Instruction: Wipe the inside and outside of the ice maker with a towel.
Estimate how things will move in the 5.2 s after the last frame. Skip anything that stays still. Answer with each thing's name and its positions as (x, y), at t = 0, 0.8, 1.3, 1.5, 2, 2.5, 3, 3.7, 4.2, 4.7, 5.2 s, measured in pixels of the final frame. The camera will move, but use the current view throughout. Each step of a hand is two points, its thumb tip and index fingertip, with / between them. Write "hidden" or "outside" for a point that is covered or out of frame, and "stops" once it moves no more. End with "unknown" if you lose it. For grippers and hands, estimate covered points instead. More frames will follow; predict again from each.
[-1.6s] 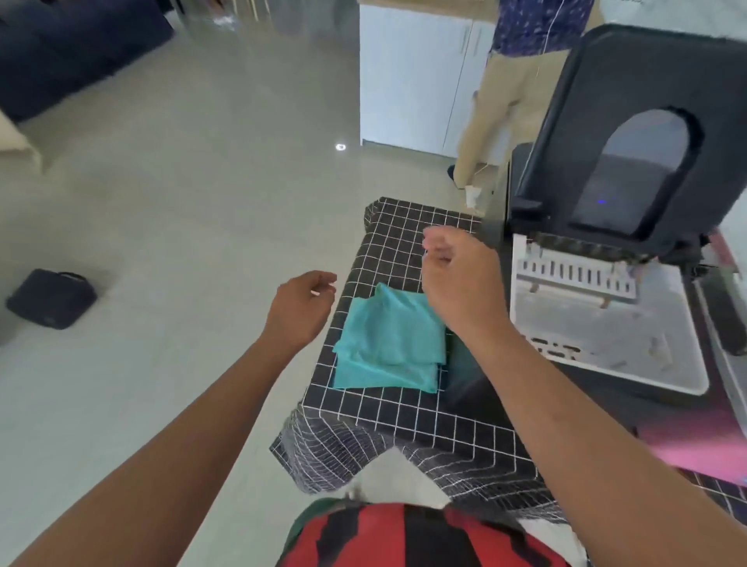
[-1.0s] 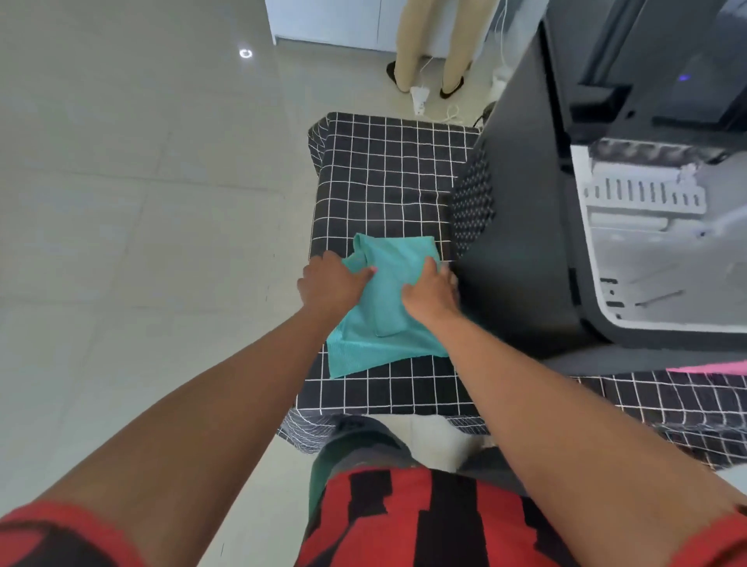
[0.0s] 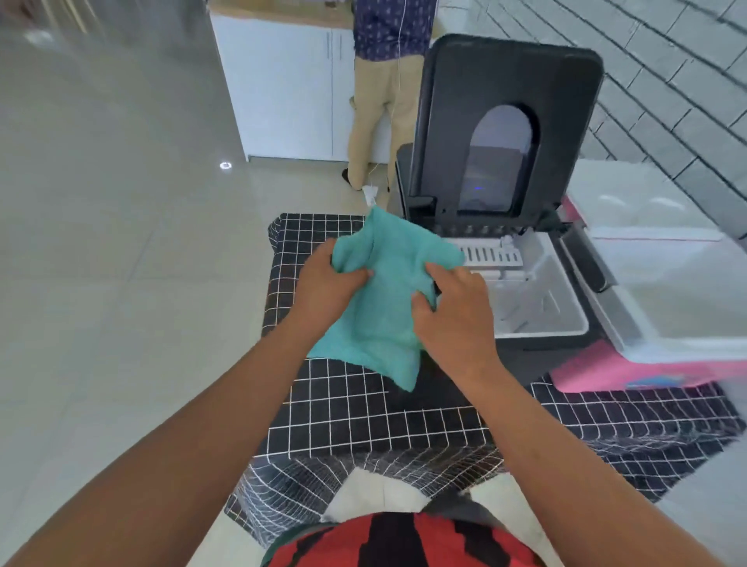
teal towel: (385, 298) (416, 278) (443, 332) (458, 364) (515, 372) (535, 363) (598, 364) (591, 307) (580, 297) (589, 330) (594, 345)
left hand: (372, 271)/(355, 248) (422, 262)/(435, 242) (451, 327)/(438, 293) (459, 358)/(451, 316) (564, 352)/(552, 329) (573, 352)/(550, 328) (560, 347)/(539, 325) (555, 348)/(550, 330) (546, 350)/(545, 331) stops
right hand: (418, 291)/(427, 262) (488, 328)/(479, 316) (566, 327)/(539, 297) (574, 331)/(546, 296) (591, 325)/(566, 296) (601, 327)/(581, 297) (599, 311)/(602, 308) (572, 258)/(552, 241) (564, 251)/(546, 232) (580, 288)/(559, 263) (583, 305)/(565, 281)

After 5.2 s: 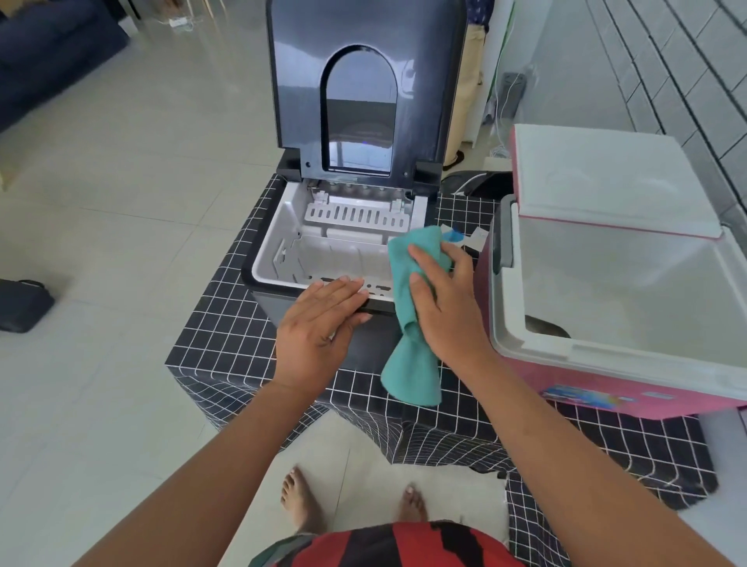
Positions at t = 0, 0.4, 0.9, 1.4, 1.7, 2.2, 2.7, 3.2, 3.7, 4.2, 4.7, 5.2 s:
teal towel: (412, 316) (406, 329) (403, 330) (354, 340) (349, 336) (249, 298) (254, 259) (242, 298) (226, 222) (176, 131) (206, 88) (303, 197)
black ice maker lid: (364, 90) (364, 90) (364, 90) (364, 90) (364, 90) (364, 90) (364, 90) (364, 90) (364, 90) (383, 99) (366, 220) (372, 247)
left hand: (362, 309)/(362, 291) (363, 309)/(362, 291) (403, 327)/(386, 285) (317, 311)/(332, 273) (346, 316)/(344, 289) (236, 253)/(254, 240) (263, 233)/(281, 216) (251, 272)/(267, 255) (190, 142)/(212, 142) (115, 22)/(151, 32) outside (355, 155)/(363, 175)
right hand: (418, 273)/(412, 246) (414, 300)/(408, 271) (423, 301)/(411, 279) (374, 311)/(372, 290) (387, 306)/(375, 284) (340, 296)/(344, 282) (339, 293)/(346, 280) (336, 292)/(344, 280) (314, 177)/(319, 142) (320, 20)/outside (304, 271)/(320, 230) (318, 290)/(344, 261)

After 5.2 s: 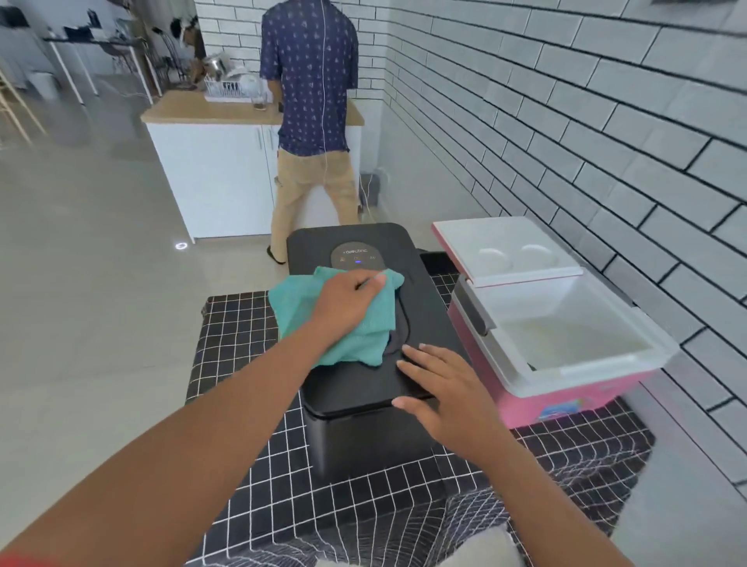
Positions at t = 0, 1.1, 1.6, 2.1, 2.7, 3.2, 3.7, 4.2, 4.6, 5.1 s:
teal towel: (336, 318) (383, 320) (366, 378) (364, 369) (335, 319) (353, 375) (360, 361) (354, 364) (341, 392) (268, 389)
left hand: (382, 275)/(385, 288) (321, 284)/(311, 264) (320, 284)/(313, 269) (402, 338)/(371, 304) (339, 279)/(314, 258) (351, 321)/(343, 303) (325, 292)/(319, 301) (304, 303)/(304, 313) (295, 338)/(295, 351) (217, 331)/(208, 341)
right hand: (396, 397)/(400, 363) (395, 304)/(396, 268) (358, 363)/(363, 315) (426, 297)/(410, 292) (412, 310)/(401, 301) (393, 322)/(398, 320) (405, 299)/(410, 301) (363, 287)/(348, 287) (368, 327)/(384, 319) (341, 312)/(334, 305)

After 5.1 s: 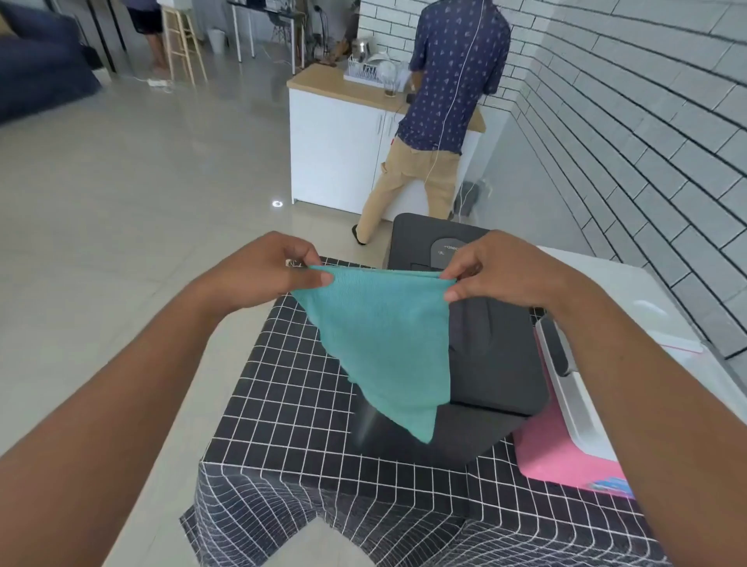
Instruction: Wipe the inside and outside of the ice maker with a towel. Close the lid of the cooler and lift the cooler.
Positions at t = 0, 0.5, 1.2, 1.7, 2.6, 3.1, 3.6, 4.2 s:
teal towel: (388, 333) (234, 352) (280, 362) (297, 366) hidden hidden hidden hidden
pink cooler lid with white underside: (624, 298) (624, 298) (624, 298) (624, 298) (593, 300) (590, 291) (643, 281) (687, 314)
left hand: (334, 275)/(320, 282) (224, 317)/(215, 318) (274, 337)/(285, 328) (313, 254)/(320, 251) (602, 291)/(575, 303) (620, 269)/(575, 260) (668, 214)/(643, 206) (725, 315)/(713, 306)
right hand: (441, 297)/(437, 288) (346, 326)/(356, 314) (348, 327)/(344, 332) (368, 270)/(366, 256) (701, 326)/(708, 306) (648, 323)/(653, 302) (731, 271)/outside outside

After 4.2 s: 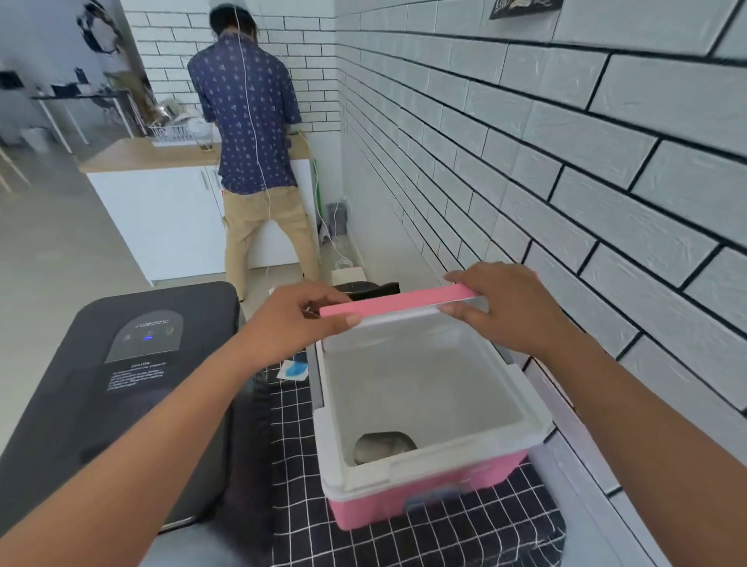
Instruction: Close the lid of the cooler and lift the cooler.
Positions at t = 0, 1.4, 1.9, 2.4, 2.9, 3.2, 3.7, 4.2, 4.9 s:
pink cooler lid with white underside: (399, 304) (411, 396) (414, 395) (424, 403) (424, 403) (424, 403) (424, 403) (422, 406) (431, 378)
left hand: (358, 317)/(357, 307) (405, 412)/(376, 372) (411, 410)/(375, 369) (382, 380)/(352, 335) (377, 383)/(369, 323) (380, 388)/(376, 308) (377, 330)/(375, 294) (372, 338)/(385, 310) (391, 286)/(412, 266)
right hand: (444, 305)/(446, 277) (442, 401)/(447, 367) (444, 400)/(446, 363) (435, 352)/(433, 319) (428, 360)/(415, 315) (425, 362)/(414, 301) (446, 318)/(441, 302) (459, 323)/(444, 302) (513, 316)/(500, 279)

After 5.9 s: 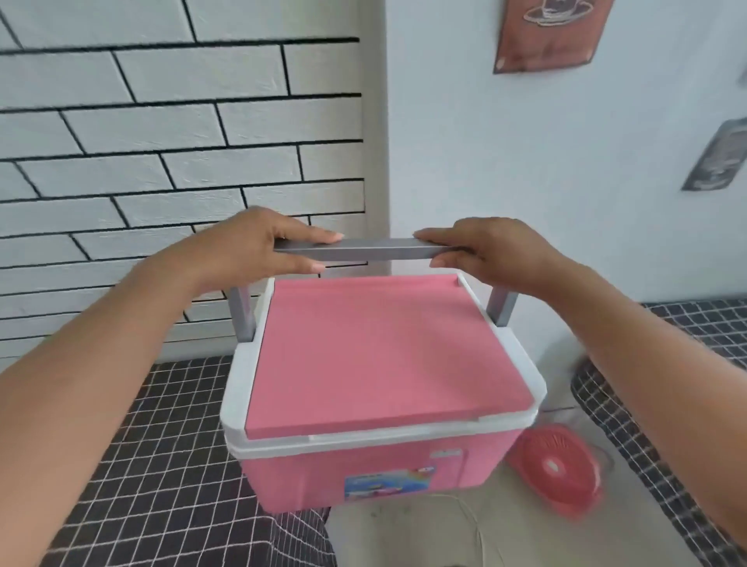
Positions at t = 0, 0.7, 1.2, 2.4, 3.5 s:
pink and white cooler: (383, 386) (594, 390) (684, 381) outside outside
pink cooler lid with white underside: (379, 353) (607, 367) (712, 342) outside outside
left hand: (322, 271)/(341, 236) (567, 279)/(594, 253) (708, 237)/outside outside outside
right hand: (436, 255)/(417, 234) (699, 297)/(679, 264) outside outside outside

